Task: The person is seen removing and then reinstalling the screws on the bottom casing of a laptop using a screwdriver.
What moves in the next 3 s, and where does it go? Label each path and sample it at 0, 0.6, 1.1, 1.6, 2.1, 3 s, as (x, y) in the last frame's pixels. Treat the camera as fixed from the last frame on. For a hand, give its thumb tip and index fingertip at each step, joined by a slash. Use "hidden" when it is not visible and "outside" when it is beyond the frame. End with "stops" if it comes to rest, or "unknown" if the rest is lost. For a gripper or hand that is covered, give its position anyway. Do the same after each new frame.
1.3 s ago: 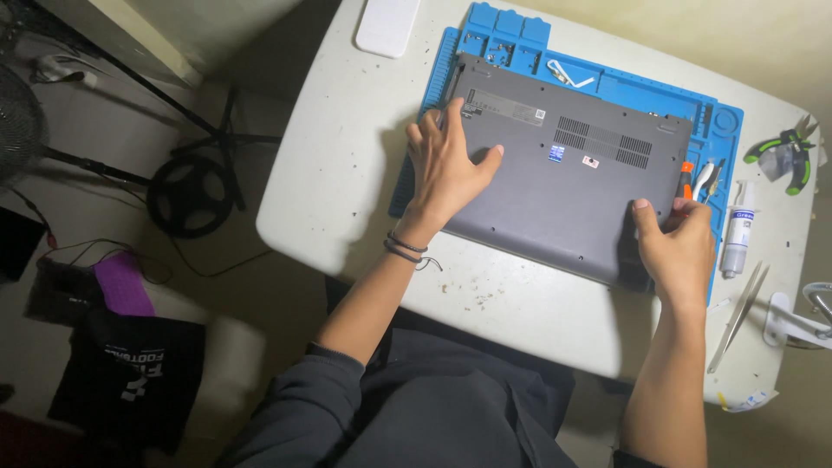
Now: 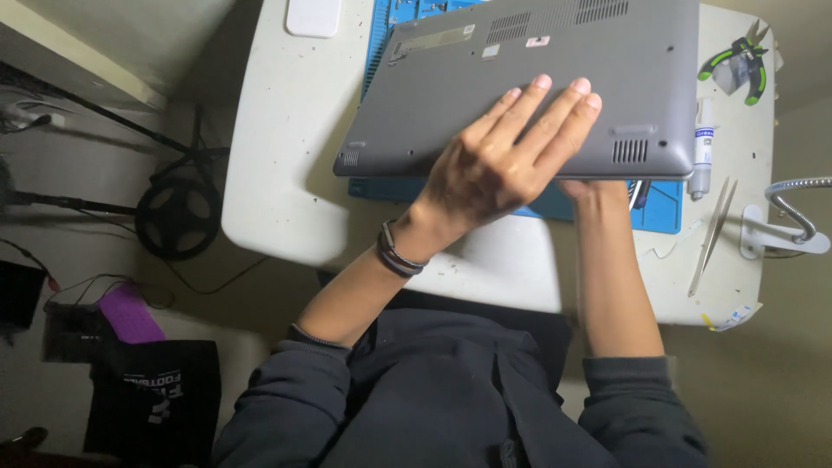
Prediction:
silver Lenovo laptop: (526, 85) (429, 65) (497, 98) (502, 118) (506, 119) (509, 122)
left hand: (560, 120)/(590, 104) (349, 33)/(345, 29) (351, 102)/(379, 113) (395, 153)/(351, 169) (397, 165)/(361, 181) (456, 120)/(432, 72)
right hand: (594, 78)/(556, 57) (506, 76)/(507, 59) (631, 81)/(625, 58) (626, 94)/(631, 98) (631, 94)/(635, 107) (623, 102)/(646, 95)

